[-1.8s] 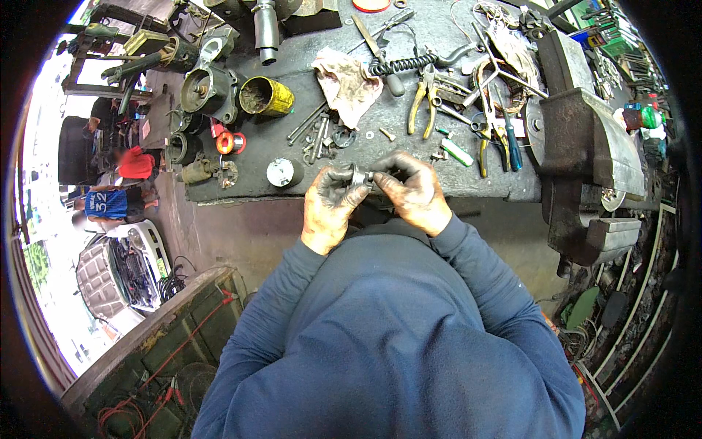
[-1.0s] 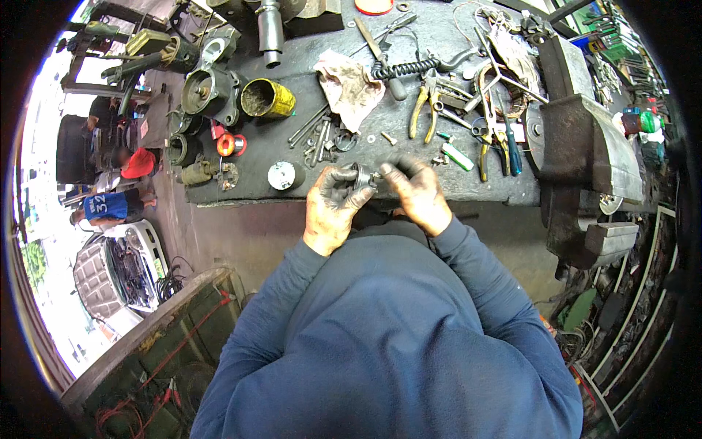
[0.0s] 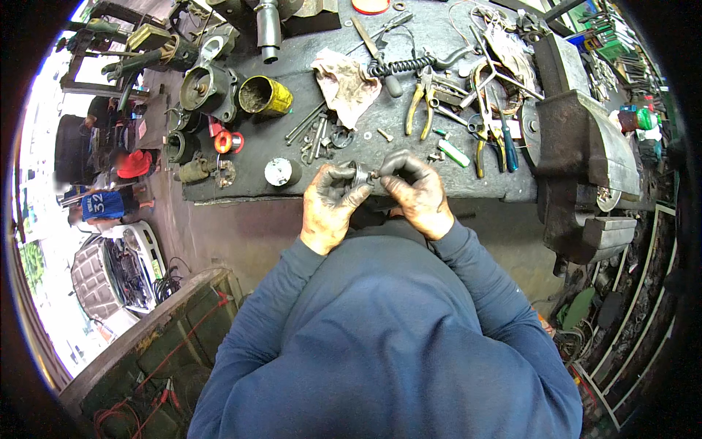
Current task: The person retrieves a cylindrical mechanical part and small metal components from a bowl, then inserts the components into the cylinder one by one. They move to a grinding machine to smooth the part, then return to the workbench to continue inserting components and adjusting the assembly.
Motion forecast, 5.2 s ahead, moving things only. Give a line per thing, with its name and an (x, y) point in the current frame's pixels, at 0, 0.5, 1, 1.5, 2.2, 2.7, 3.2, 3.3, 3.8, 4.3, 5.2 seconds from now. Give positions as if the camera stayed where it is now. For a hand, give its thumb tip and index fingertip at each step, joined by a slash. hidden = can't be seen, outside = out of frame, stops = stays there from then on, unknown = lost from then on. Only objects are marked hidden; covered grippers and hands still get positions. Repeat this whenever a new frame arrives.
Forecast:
round black cylindrical cap with metal terminals: (361, 176) (363, 181) (389, 189) (391, 190) (391, 192) (379, 190) (375, 192) (376, 191) (372, 191) (368, 188) (365, 197)
left hand: (366, 191)/(355, 174) (380, 199)/(363, 176) (392, 205)/(381, 160) (395, 207)/(383, 161) (397, 209)/(381, 174) (392, 203)/(366, 174) (391, 204)/(364, 176) (392, 204)/(364, 177) (382, 206)/(367, 182) (377, 208)/(372, 182) (378, 210)/(350, 173)
right hand: (381, 177)/(378, 168) (392, 175)/(377, 173) (400, 184)/(380, 172) (402, 188)/(377, 174) (395, 190)/(373, 181) (394, 193)/(370, 175) (387, 193)/(361, 178) (389, 192)/(361, 177) (386, 189)/(356, 178) (385, 185)/(361, 177) (385, 197)/(352, 186)

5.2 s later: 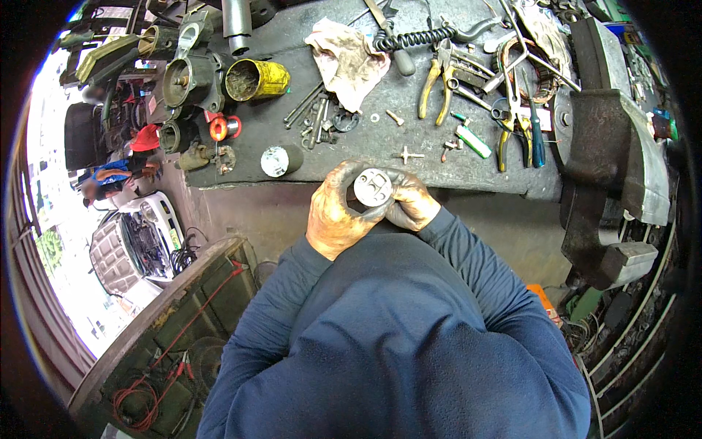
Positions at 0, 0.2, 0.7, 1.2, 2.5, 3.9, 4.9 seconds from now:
round black cylindrical cap with metal terminals: (372, 188) (369, 191) (370, 186) (360, 163) (358, 170) (276, 132) (257, 144)
left hand: (386, 202)/(354, 164) (383, 205)/(350, 167) (383, 203)/(368, 181) (345, 158)/(344, 148) (352, 163)/(352, 155) (265, 164)/(261, 146) (254, 165)/(252, 147)
right hand: (393, 189)/(359, 171) (390, 192)/(356, 177) (389, 185)/(359, 172) (373, 152)/(366, 155) (379, 162)/(375, 162) (318, 112)/(309, 97) (289, 139)/(291, 132)

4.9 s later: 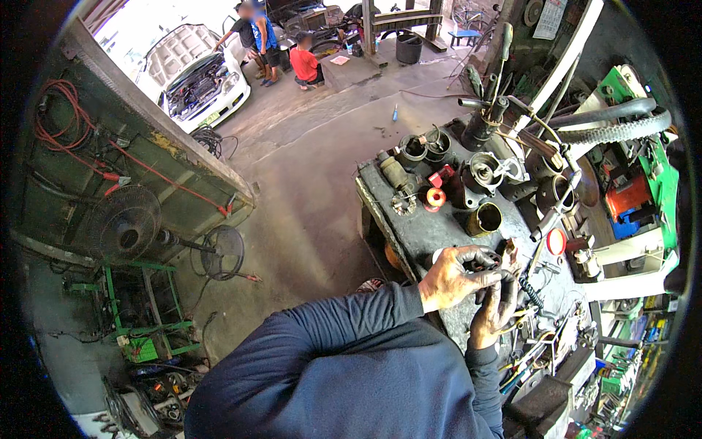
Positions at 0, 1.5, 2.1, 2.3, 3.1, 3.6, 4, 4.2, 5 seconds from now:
round black cylindrical cap with metal terminals: (489, 263) (444, 304) (441, 309) (442, 309) (449, 310) (455, 299) (447, 295) stops
left hand: (497, 277)/(496, 266) (442, 319)/(464, 283) (436, 327)/(464, 289) (437, 326)/(464, 289) (451, 323)/(461, 312) (464, 287)/(467, 289) (458, 277)/(455, 296) (458, 276)/(458, 293) (458, 270)/(460, 290)
right hand: (498, 281)/(491, 274) (444, 313)/(434, 292) (444, 314)/(435, 299) (445, 314)/(435, 297) (450, 322)/(442, 313) (470, 356)/(471, 354) (469, 359)/(473, 359) (475, 363)/(478, 363) (505, 359)/(508, 359)

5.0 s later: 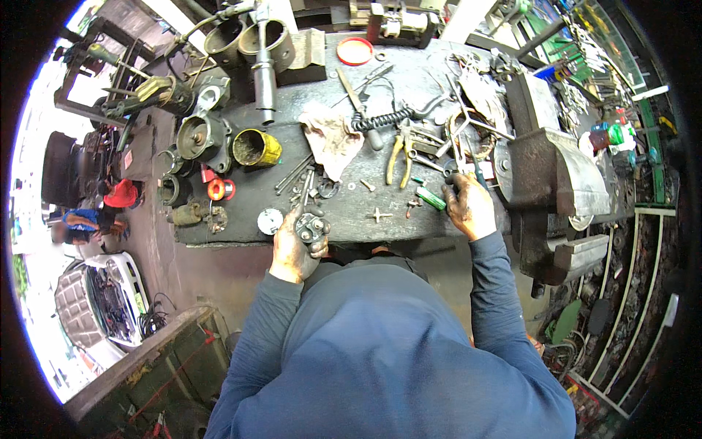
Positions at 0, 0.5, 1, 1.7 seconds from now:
round black cylindrical cap with metal terminals: (310, 228) (282, 235) (320, 258) (402, 228)
left hand: (294, 205)/(317, 213) (268, 220)/(292, 218) (318, 239)/(330, 253) (395, 199)/(414, 213)
right hand: (446, 189)/(451, 184) (398, 210)/(402, 202) (406, 277)/(412, 270) (636, 285)/(638, 278)

